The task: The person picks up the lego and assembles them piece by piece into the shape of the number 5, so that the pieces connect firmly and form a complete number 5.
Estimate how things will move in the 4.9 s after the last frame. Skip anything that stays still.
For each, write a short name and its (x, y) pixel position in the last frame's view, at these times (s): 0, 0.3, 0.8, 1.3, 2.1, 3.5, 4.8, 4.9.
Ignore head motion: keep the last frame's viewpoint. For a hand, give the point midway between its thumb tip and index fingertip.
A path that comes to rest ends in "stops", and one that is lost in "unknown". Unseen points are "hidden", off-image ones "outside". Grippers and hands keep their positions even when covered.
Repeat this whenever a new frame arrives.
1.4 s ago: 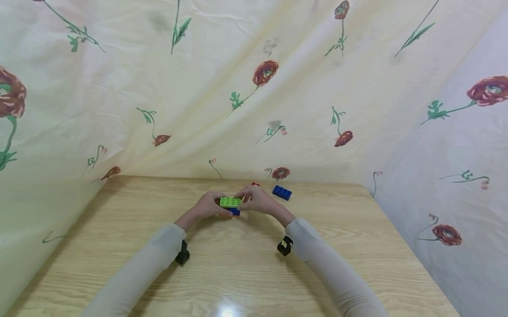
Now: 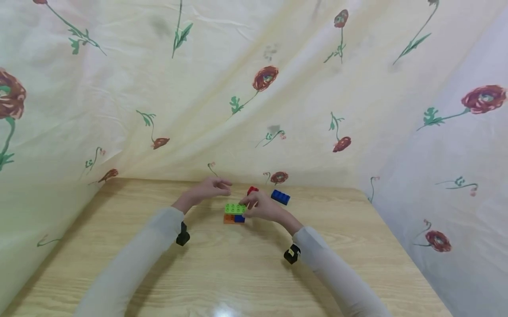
small red lego brick: (252, 190) (252, 190) (252, 190) (252, 190) (246, 190) (229, 183) (229, 197) (229, 199)
left hand: (240, 190) (246, 190) (254, 188) (260, 191) (254, 192) (236, 181) (237, 196) (237, 196)

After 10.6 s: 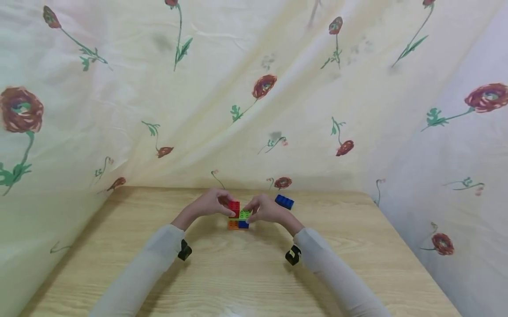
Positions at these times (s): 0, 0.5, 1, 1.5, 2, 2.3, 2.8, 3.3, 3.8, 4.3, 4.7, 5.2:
right hand: (252, 217) (252, 218) (253, 220) (254, 219) (254, 218) (254, 218) (254, 219) (254, 218) (255, 219) (254, 218) (254, 218) (260, 206)

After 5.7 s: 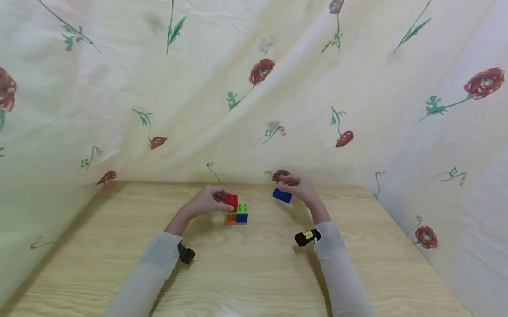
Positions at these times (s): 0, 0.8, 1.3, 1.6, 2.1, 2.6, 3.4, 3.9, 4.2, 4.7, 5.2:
long blue lego brick: (283, 195) (281, 193) (282, 196) (282, 197) (280, 198) (270, 189) (245, 187) (240, 192) stops
right hand: (288, 183) (293, 194) (293, 197) (292, 198) (289, 199) (280, 189) (254, 186) (248, 191) stops

